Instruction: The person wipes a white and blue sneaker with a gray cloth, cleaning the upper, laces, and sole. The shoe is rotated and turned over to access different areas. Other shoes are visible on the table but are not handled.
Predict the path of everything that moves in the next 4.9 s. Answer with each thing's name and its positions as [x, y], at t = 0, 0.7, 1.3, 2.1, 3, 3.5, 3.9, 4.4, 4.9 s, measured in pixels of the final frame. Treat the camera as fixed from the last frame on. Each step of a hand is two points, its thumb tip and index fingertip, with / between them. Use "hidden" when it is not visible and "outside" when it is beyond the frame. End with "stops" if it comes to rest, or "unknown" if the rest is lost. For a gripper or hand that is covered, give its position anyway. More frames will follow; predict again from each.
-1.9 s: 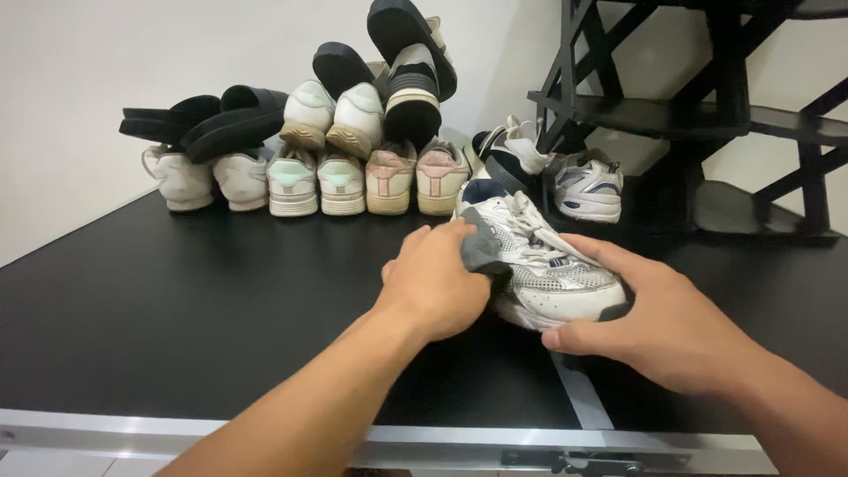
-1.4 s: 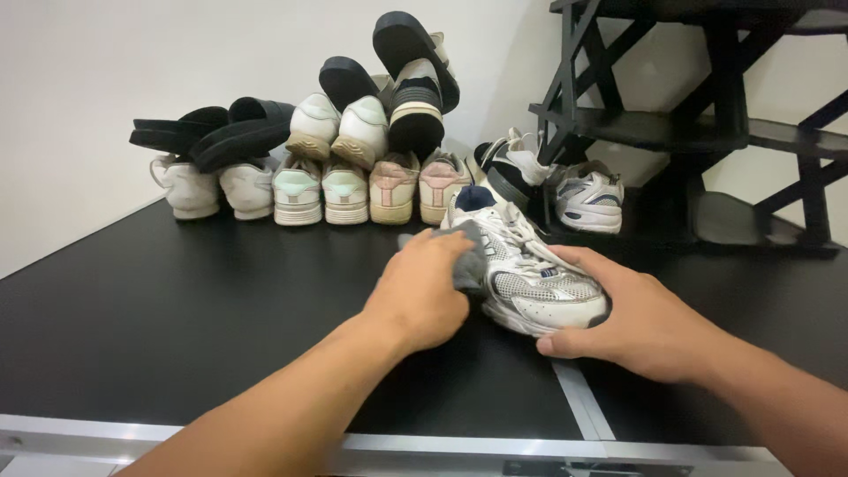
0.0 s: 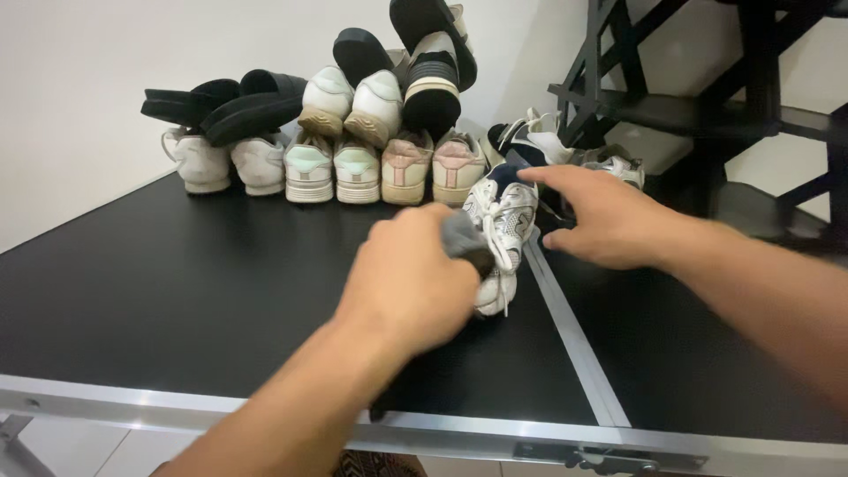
white and blue sneaker: [501, 236] [569, 287] [574, 282] [569, 281] [567, 279] [576, 278] [599, 241] [603, 169] [632, 158]
gray cloth: [464, 242] [457, 246] [498, 229] [491, 233] [449, 237] [441, 241] [477, 199] [524, 132] [560, 167]
left hand: [464, 255]/[465, 234] [447, 280]/[451, 230] [489, 262]/[479, 243] [487, 229]/[471, 217] [450, 211]/[428, 219] [441, 202]/[432, 220] [470, 176]/[464, 173] [549, 216]/[509, 103] [584, 160]/[548, 121]
right hand: [539, 242]/[518, 171] [552, 310]/[567, 243] [560, 315]/[553, 254] [559, 312]/[560, 261] [554, 309]/[560, 255] [556, 296]/[586, 246] [578, 256]/[613, 237] [591, 178]/[588, 179] [608, 186]/[621, 151]

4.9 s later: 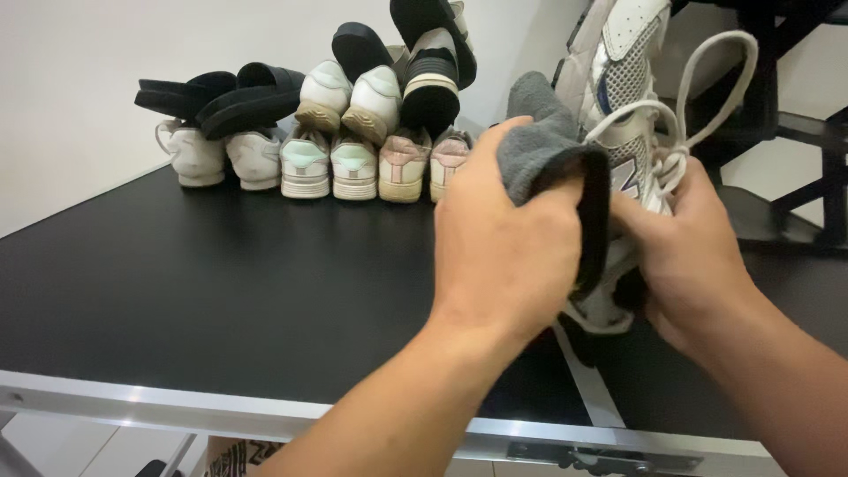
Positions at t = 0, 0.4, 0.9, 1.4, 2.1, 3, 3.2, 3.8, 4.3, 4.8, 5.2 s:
white and blue sneaker: [625, 159] [649, 152] [648, 154] [649, 163] [630, 164] [611, 165] [609, 167] [616, 159] [631, 155] [633, 158] [660, 181]
gray cloth: [554, 166] [558, 157] [602, 52] [609, 39] [586, 78] [566, 7] [567, 2] [555, 47] [550, 137] [580, 51] [601, 89]
left hand: [578, 159]/[542, 120] [586, 150]/[553, 106] [611, 76]/[601, 11] [616, 42]/[605, 7] outside/[576, 14] outside outside [584, 67]/[546, 15] [577, 134]/[540, 112] [608, 9]/outside [634, 75]/[614, 70]
right hand: [601, 187]/[615, 153] [596, 222]/[618, 142] [571, 211]/[636, 113] [594, 237]/[658, 138] [592, 238]/[645, 119] [570, 238]/[635, 86] [568, 241]/[643, 91] [575, 216]/[636, 80] [594, 214]/[666, 100] [594, 215]/[602, 177] [655, 133]/[727, 20]

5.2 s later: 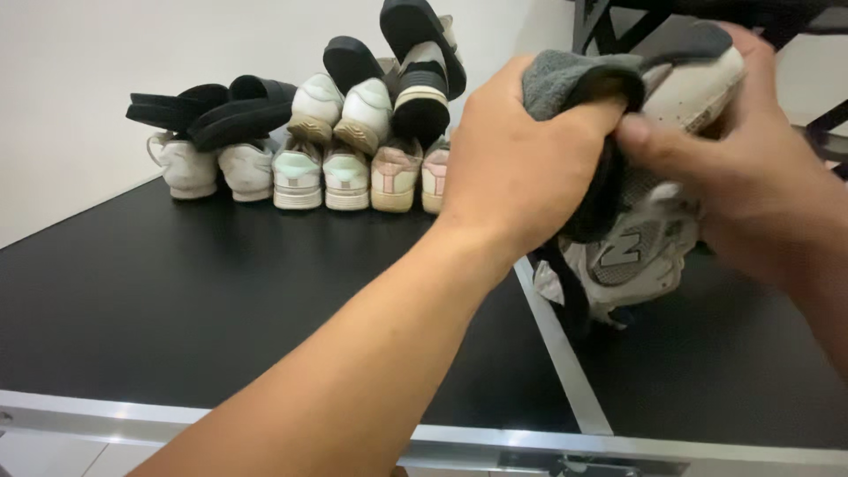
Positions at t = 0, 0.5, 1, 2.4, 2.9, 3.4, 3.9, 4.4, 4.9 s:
white and blue sneaker: [643, 192] [633, 193] [598, 265] [623, 202] [630, 203] [661, 220] [630, 205] [629, 183] [624, 195]
gray cloth: [583, 106] [579, 107] [668, 128] [603, 59] [628, 51] [685, 48] [621, 41] [559, 116] [610, 141]
left hand: [613, 94]/[595, 88] [583, 51]/[573, 44] [598, 17]/[652, 35] [612, 99]/[585, 39] outside/[617, 5] [681, 100]/[651, 41] [605, 48]/[601, 70] [557, 96]/[550, 122] outside/[639, 37]
right hand: [636, 147]/[702, 39] [664, 121]/[653, 73] [651, 146]/[642, 108] [651, 88]/[635, 80] [656, 99]/[641, 62] [655, 143]/[647, 89] [663, 99]/[643, 88] [674, 134]/[649, 88] [662, 146]/[627, 69]

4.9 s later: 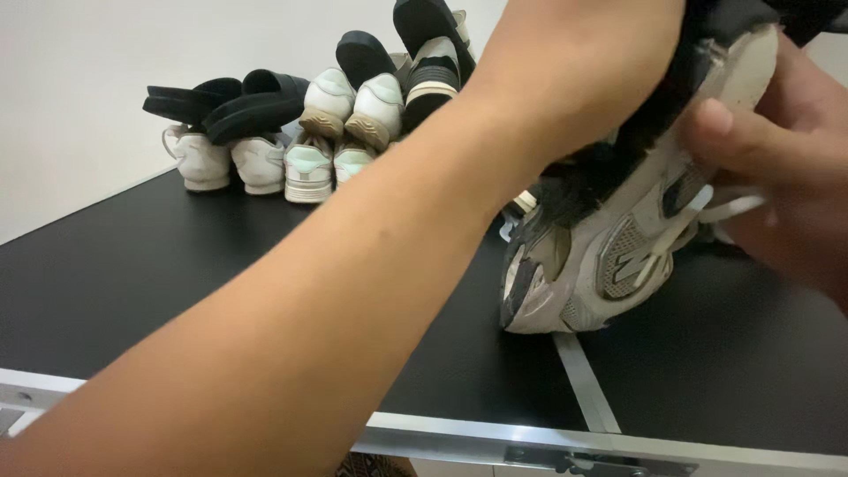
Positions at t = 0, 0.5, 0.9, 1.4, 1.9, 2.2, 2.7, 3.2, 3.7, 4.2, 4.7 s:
white and blue sneaker: [636, 192] [641, 188] [612, 183] [608, 181] [635, 162] [648, 178] [613, 234] [592, 269] [561, 263] [563, 269] [568, 264]
gray cloth: [623, 139] [565, 134] [614, 56] [605, 52] [605, 59] [623, 96] [547, 176] [610, 232] [451, 190] [447, 191] [476, 196]
left hand: outside/[655, 35] [560, 135]/[559, 145] [596, 82]/[594, 61] [584, 82]/[573, 66] [597, 85]/[573, 73] [618, 135]/[602, 109] [541, 211]/[526, 199] [567, 286]/[611, 228] [447, 233]/[451, 202] [412, 209]/[437, 195] [451, 224]/[483, 197]
right hand: [675, 143]/[642, 67] [705, 109]/[666, 97] [648, 127]/[654, 85] [632, 132]/[651, 68] [638, 120]/[672, 64] [685, 138]/[696, 130] [720, 218]/[687, 189] [647, 279]/[654, 230] [627, 293]/[635, 251] [633, 308]/[648, 260] [627, 307]/[648, 256]

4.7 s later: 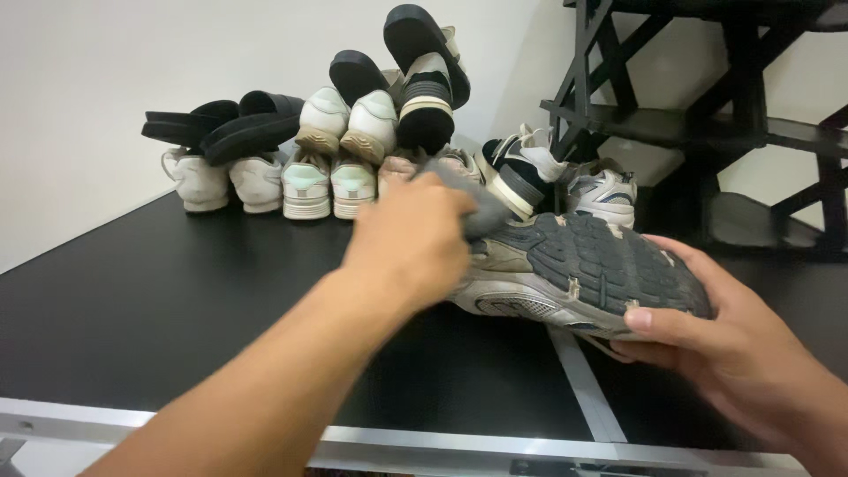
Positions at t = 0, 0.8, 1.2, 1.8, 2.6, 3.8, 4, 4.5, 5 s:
white and blue sneaker: [563, 269] [542, 256] [545, 260] [546, 252] [548, 258] [539, 251] [542, 260] [534, 264] [533, 264]
gray cloth: [466, 205] [471, 191] [474, 215] [479, 192] [480, 191] [481, 193] [475, 222] [473, 199] [470, 205]
left hand: [442, 234]/[474, 206] [483, 248]/[497, 194] [482, 295]/[493, 218] [487, 249]/[497, 205] [494, 240]/[511, 202] [468, 261]/[491, 199] [455, 295]/[486, 229] [483, 260]/[494, 198] [467, 286]/[488, 211]
right hand: [624, 311]/[643, 258] [573, 315]/[601, 242] [595, 263]/[601, 250] [575, 290]/[596, 232] [588, 303]/[610, 248] [574, 303]/[597, 226] [581, 279]/[597, 242] [556, 319]/[586, 238] [556, 325]/[592, 244]

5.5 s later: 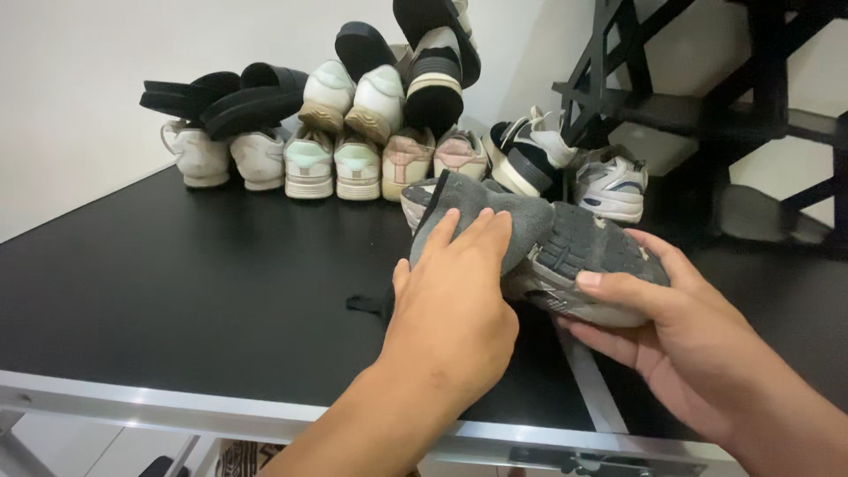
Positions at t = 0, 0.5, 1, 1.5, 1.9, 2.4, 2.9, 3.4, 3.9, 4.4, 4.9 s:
white and blue sneaker: [546, 254] [548, 250] [559, 256] [572, 254] [565, 244] [557, 255] [566, 247] [513, 222] [583, 242] [533, 219] [547, 234]
gray cloth: [484, 219] [493, 204] [527, 217] [528, 199] [521, 222] [488, 182] [561, 173] [596, 183] [562, 161] [552, 246] [490, 195]
left hand: [481, 302]/[501, 228] [510, 275]/[513, 204] [491, 282]/[528, 203] [508, 259]/[546, 185] [491, 285]/[529, 213] [460, 230]/[486, 165] [534, 240]/[558, 176] [617, 320]/[626, 214] [557, 232]/[569, 156] [564, 338]/[564, 236] [489, 249]/[494, 172]
right hand: [590, 272]/[611, 239] [585, 282]/[621, 241] [599, 288]/[641, 240] [601, 305]/[652, 238] [604, 277]/[648, 231] [595, 311]/[641, 237] [577, 312]/[617, 210] [586, 305]/[611, 213] [558, 312]/[594, 223] [575, 302]/[613, 219] [583, 299]/[624, 227]

